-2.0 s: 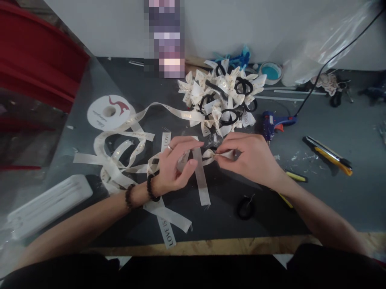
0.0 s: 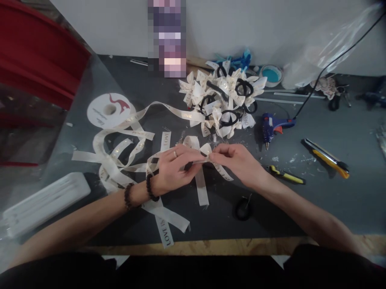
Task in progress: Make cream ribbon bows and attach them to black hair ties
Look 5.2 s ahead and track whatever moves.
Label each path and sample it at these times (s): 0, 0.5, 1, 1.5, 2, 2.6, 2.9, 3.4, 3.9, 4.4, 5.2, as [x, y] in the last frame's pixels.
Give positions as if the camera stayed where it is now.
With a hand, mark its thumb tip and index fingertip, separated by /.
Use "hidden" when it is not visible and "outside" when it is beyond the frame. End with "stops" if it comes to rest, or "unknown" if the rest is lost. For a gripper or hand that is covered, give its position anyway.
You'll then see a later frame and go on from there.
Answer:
cream ribbon bow on black hair tie: [209, 157] [211, 154] [211, 156] [217, 148] [223, 144] [220, 159] [221, 160] [220, 159] [209, 153] [205, 156] [201, 159]
cut strip of cream ribbon: [195, 145] [195, 145] [195, 145] [195, 145] [195, 145] [195, 145] [201, 155] [199, 154] [202, 171] stops
left hand: [201, 160]/[205, 159] [197, 160]/[206, 165] [196, 160]/[207, 163] [195, 158]/[205, 152] [192, 148]/[197, 131] [190, 148]/[199, 127] [191, 149]/[200, 136] [190, 148]/[202, 146] [208, 171]/[207, 145] [201, 161]/[201, 152] [205, 166]/[205, 144]
right hand: [207, 156]/[212, 163] [211, 152]/[214, 160] [213, 153]/[217, 160] [218, 147]/[222, 155] [223, 142]/[230, 150] [222, 158]/[224, 161] [221, 162]/[227, 165] [221, 159]/[224, 164] [216, 155]/[218, 160] [209, 156]/[213, 161] [205, 159]/[209, 162]

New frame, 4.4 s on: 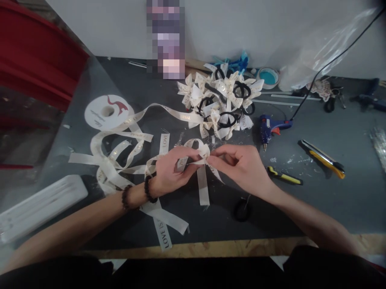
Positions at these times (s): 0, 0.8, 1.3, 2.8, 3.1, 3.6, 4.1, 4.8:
cream ribbon bow on black hair tie: [204, 157] [200, 160] [198, 153] [196, 159] [196, 158] [196, 157] [198, 158] [201, 164]
left hand: [200, 163]/[200, 154] [203, 168]/[203, 146] [199, 156]/[196, 142] [201, 161]/[203, 149] [202, 160]/[203, 148] [203, 159]/[201, 146] [201, 160]/[205, 147] [200, 164]/[210, 154]
right hand: [207, 158]/[211, 163] [203, 161]/[208, 163] [210, 150]/[209, 148] [206, 156]/[207, 155] [207, 156]/[204, 154] [206, 162]/[199, 164] [208, 160]/[203, 160] [209, 161]/[213, 168]

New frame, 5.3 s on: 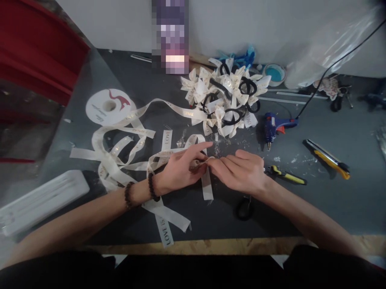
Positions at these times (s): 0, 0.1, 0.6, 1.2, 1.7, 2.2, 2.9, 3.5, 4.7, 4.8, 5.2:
cream ribbon bow on black hair tie: [202, 162] [202, 161] [207, 159] [204, 157] [203, 157] [204, 156] [206, 162] [208, 162] [205, 156] [206, 154] [207, 153]
left hand: [203, 164]/[211, 146] [203, 163]/[211, 146] [202, 158]/[208, 158] [206, 163]/[203, 169] [205, 167]/[206, 172] [204, 165]/[208, 170] [209, 163]/[210, 157] [210, 166]/[210, 157] [207, 155]/[205, 152] [207, 154]/[205, 154] [208, 155]/[206, 156]
right hand: [210, 161]/[215, 162] [211, 160]/[218, 163] [211, 158]/[216, 159] [213, 161]/[214, 162] [216, 160]/[219, 165] [220, 160]/[220, 167] [214, 159]/[223, 164] [219, 159]/[222, 165] [209, 156]/[210, 157] [212, 153]/[210, 155] [213, 151]/[209, 154]

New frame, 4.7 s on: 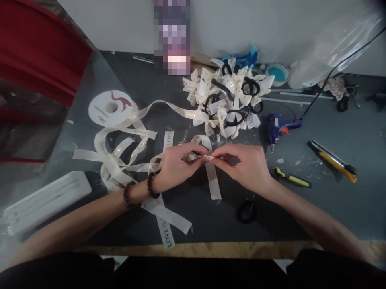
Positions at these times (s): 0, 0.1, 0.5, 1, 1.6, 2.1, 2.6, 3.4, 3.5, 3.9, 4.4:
left hand: [209, 156]/[208, 154] [209, 155]/[207, 155] [210, 156]/[208, 157] [210, 155]/[208, 159] [208, 153]/[201, 139] [207, 151]/[202, 138] [209, 154]/[202, 143] [209, 155]/[203, 136] [210, 157]/[204, 137] [209, 156]/[204, 139] [210, 158]/[208, 137]
right hand: [212, 158]/[212, 158] [214, 155]/[212, 157] [215, 152]/[211, 155] [213, 155]/[211, 157] [217, 150]/[219, 142] [210, 161]/[210, 151] [209, 165]/[208, 157] [211, 156]/[211, 154] [210, 156]/[210, 154] [212, 155]/[214, 159] [213, 157]/[214, 160]

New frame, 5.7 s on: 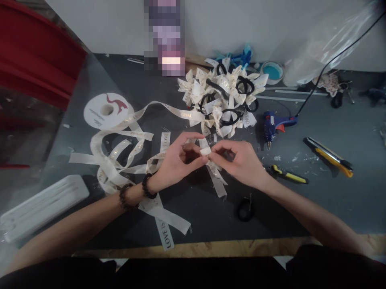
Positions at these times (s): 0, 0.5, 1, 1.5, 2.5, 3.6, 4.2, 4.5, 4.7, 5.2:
cream ribbon bow on black hair tie: [207, 153] [210, 153] [210, 150] [208, 149] [208, 147] [211, 145] [209, 146] [213, 140] [213, 143] [211, 146]
left hand: [208, 159]/[204, 138] [209, 161]/[208, 138] [207, 157]/[205, 138] [206, 155]/[203, 136] [205, 153]/[204, 150] [202, 151]/[199, 138] [196, 143]/[196, 134] [205, 155]/[204, 152] [210, 163]/[207, 153] [206, 157]/[201, 151]
right hand: [210, 154]/[212, 159] [211, 150]/[215, 159] [213, 148]/[216, 152] [209, 155]/[211, 147] [210, 151]/[213, 144] [210, 149]/[216, 142] [210, 150]/[215, 144] [214, 144]/[219, 141] [210, 149]/[220, 139] [209, 152]/[217, 143]

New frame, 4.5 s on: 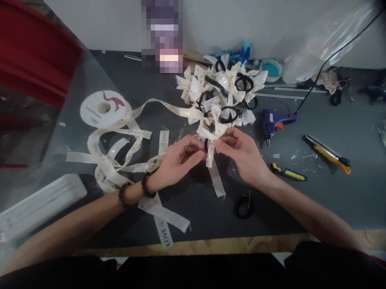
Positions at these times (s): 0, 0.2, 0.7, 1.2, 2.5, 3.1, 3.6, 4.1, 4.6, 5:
cream ribbon bow on black hair tie: [212, 137] [212, 140] [210, 144] [211, 142] [212, 143] [205, 147] [208, 143] [219, 137] [233, 78] [233, 78]
cut strip of cream ribbon: [214, 172] [214, 172] [214, 172] [214, 172] [214, 172] [214, 172] [214, 172] [214, 172] [211, 153] [210, 155]
left hand: [204, 153]/[203, 150] [209, 161]/[206, 151] [205, 155]/[199, 149] [204, 151]/[204, 149] [207, 158]/[206, 153] [205, 151]/[202, 150] [198, 145]/[199, 145] [191, 137]/[196, 137] [196, 146]/[200, 146] [196, 148]/[202, 146]
right hand: [213, 141]/[218, 138] [209, 147]/[219, 136] [208, 150]/[216, 141] [208, 148]/[217, 140] [211, 146]/[220, 131] [207, 155]/[210, 137] [213, 148]/[214, 125] [223, 137]/[225, 114] [249, 126]/[278, 67] [239, 120]/[235, 113]

